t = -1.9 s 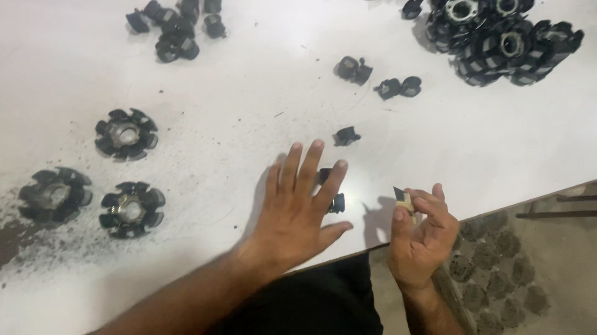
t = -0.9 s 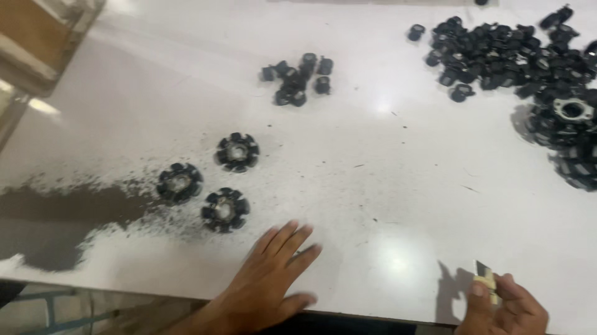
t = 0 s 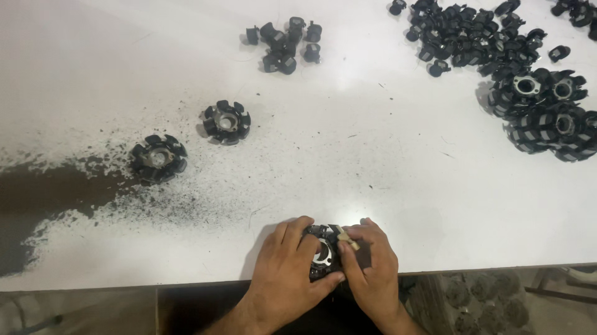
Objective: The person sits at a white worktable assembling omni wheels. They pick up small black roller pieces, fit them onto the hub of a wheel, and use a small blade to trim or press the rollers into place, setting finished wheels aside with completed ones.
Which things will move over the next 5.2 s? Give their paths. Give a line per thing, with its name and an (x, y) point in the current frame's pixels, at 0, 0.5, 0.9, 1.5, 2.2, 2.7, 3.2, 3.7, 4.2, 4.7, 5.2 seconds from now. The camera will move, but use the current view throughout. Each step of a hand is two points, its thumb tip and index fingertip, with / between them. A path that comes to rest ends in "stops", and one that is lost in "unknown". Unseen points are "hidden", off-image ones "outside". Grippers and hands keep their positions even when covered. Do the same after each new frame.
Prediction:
small blade with tan handle: (346, 238) (348, 241) (344, 268) (346, 264) (337, 254) (351, 255) (347, 267) (342, 265) (334, 257) (398, 232) (384, 236)
black wheel with metal hub: (319, 251) (320, 247) (322, 246) (323, 248) (323, 247) (323, 250) (328, 254) (326, 254) (328, 251) (383, 219) (429, 193)
black wheel with metal hub: (227, 122) (227, 122) (227, 122) (227, 122) (227, 122) (227, 122) (227, 122) (227, 122) (227, 122) (227, 122) (262, 173)
left hand: (336, 278)/(318, 243) (305, 277)/(307, 254) (323, 257)/(320, 240) (326, 258)/(324, 248) (323, 252)/(319, 246) (320, 245)/(317, 231) (318, 249)/(316, 238) (318, 252)/(315, 242) (312, 255)/(309, 247) (243, 162)/(232, 105) (261, 216)/(279, 143)
right hand: (346, 245)/(353, 234) (345, 247)/(354, 237) (336, 267)/(346, 260) (336, 262)/(344, 252) (337, 262)/(343, 256) (345, 255)/(352, 247) (337, 264)/(344, 257) (334, 266)/(342, 260) (331, 267)/(339, 258) (387, 231)/(396, 224) (384, 243)/(394, 237)

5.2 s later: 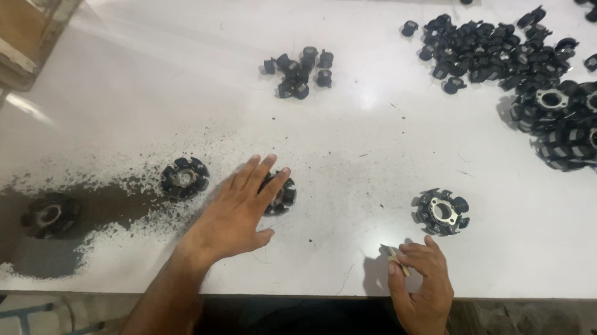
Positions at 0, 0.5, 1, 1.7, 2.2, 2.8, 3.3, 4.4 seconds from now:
small blade with tan handle: (394, 257) (370, 272) (347, 277) (347, 280) (339, 269) (356, 274) (345, 274) (356, 264)
black wheel with metal hub: (273, 192) (324, 261) (322, 266) (324, 263) (325, 262) (323, 264) (325, 269) (344, 268)
left hand: (272, 233)/(287, 163) (334, 294)/(325, 239) (324, 267)/(321, 253) (329, 267)/(323, 264) (324, 265)/(320, 264) (314, 261)/(314, 249) (317, 262)/(314, 253) (295, 279)/(295, 276)
right hand: (394, 264)/(404, 258) (370, 278)/(378, 270) (342, 280)/(348, 272) (340, 278)/(344, 270) (340, 277)/(342, 272) (348, 270)/(353, 263) (337, 276)/(341, 269) (355, 269)/(358, 263)

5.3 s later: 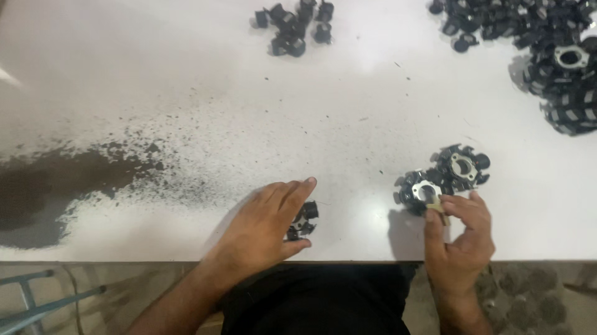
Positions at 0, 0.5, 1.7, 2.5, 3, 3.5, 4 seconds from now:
small blade with tan handle: (437, 206) (355, 231) (351, 240) (346, 236) (353, 227) (353, 227) (340, 233)
black wheel with metal hub: (294, 218) (328, 229) (330, 226) (328, 227) (326, 227) (324, 228) (330, 233)
left hand: (308, 248)/(308, 181) (309, 235)/(301, 232) (334, 231)/(328, 225) (327, 229)/(327, 222) (317, 218)/(316, 209) (314, 223)/(317, 211) (320, 226)/(319, 215)
right hand: (432, 210)/(445, 206) (350, 236)/(354, 227) (343, 238)/(349, 229) (342, 238)/(346, 230) (348, 232)/(355, 223) (345, 231)/(352, 220) (339, 241)/(345, 232)

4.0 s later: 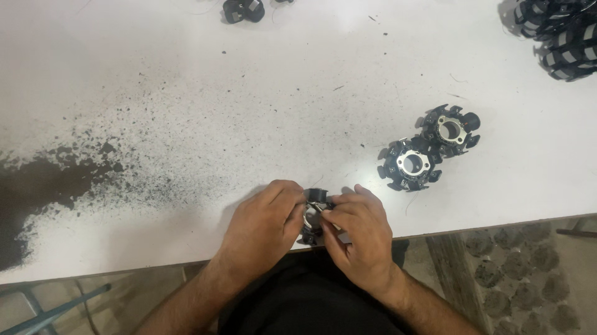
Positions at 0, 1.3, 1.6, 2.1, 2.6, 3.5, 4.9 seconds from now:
small blade with tan handle: (323, 215) (417, 157) (420, 163) (381, 207) (328, 237) (330, 236) (330, 221)
black wheel with metal hub: (312, 216) (395, 161) (412, 153) stops
black wheel with metal hub: hidden (111, 142) (168, 167) (297, 230) (304, 226) (306, 222) (301, 223)
left hand: (301, 210)/(299, 198) (99, 137)/(53, 121) (194, 195)/(138, 116) (309, 270)/(301, 188) (303, 234)/(299, 219) (304, 225)/(299, 220) (298, 216)/(297, 204)
right hand: (324, 223)/(328, 213) (411, 158)/(420, 151) (415, 164)/(426, 164) (380, 216)/(394, 207) (324, 239)/(328, 230) (324, 236)/(326, 229) (322, 223)/(324, 215)

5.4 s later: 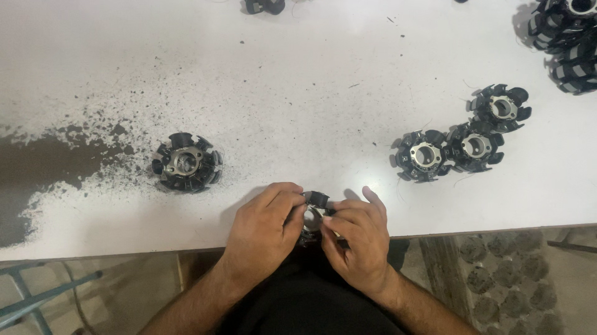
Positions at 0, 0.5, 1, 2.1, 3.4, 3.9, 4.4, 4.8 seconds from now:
small blade with tan handle: (326, 219) (325, 220) (323, 218) (380, 198) (322, 220) (321, 219) (329, 216) (324, 211)
black wheel with metal hub: (312, 218) (312, 218) (314, 218) (371, 163) stops
black wheel with metal hub: (186, 162) (186, 162) (186, 162) (283, 211) (300, 210) (300, 210) (299, 215) (293, 210)
left hand: (303, 209)/(300, 201) (298, 214)/(292, 212) (303, 219)/(296, 214) (298, 237)/(285, 156) (306, 212)/(299, 207) (297, 210)/(293, 209) (298, 209)/(290, 192) (285, 205)/(282, 197)
right hand: (322, 225)/(327, 221) (323, 225)/(327, 220) (320, 224)/(324, 220) (380, 206)/(389, 200) (317, 223)/(317, 210) (318, 219)/(317, 212) (323, 216)/(328, 208) (316, 212)/(318, 201)

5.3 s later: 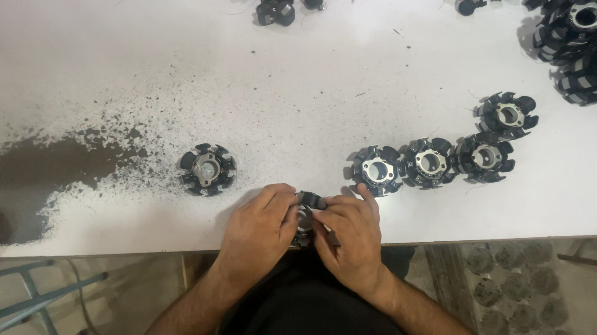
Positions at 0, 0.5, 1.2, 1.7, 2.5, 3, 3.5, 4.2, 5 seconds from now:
small blade with tan handle: (315, 214) (315, 215) (384, 176) (349, 223) (334, 231) (329, 229) (333, 230) (334, 229) (329, 206)
black wheel with metal hub: (303, 219) (302, 219) (365, 178) (380, 161) stops
black wheel with metal hub: (206, 169) (206, 169) (225, 174) (302, 224) (305, 218) (307, 216) (309, 215) (303, 220) (306, 219)
left hand: (297, 209)/(295, 199) (290, 217)/(287, 207) (248, 191)/(214, 138) (298, 244)/(315, 219) (307, 219)/(302, 206) (312, 223)/(308, 215) (307, 218)/(304, 215) (296, 216)/(287, 211) (300, 221)/(304, 204)
right hand: (315, 224)/(317, 214) (315, 222)/(315, 215) (377, 174)/(381, 166) (351, 231)/(356, 223) (329, 232)/(333, 222) (324, 230)/(325, 220) (324, 228)/(329, 221) (329, 226)/(333, 219) (326, 214)/(329, 206)

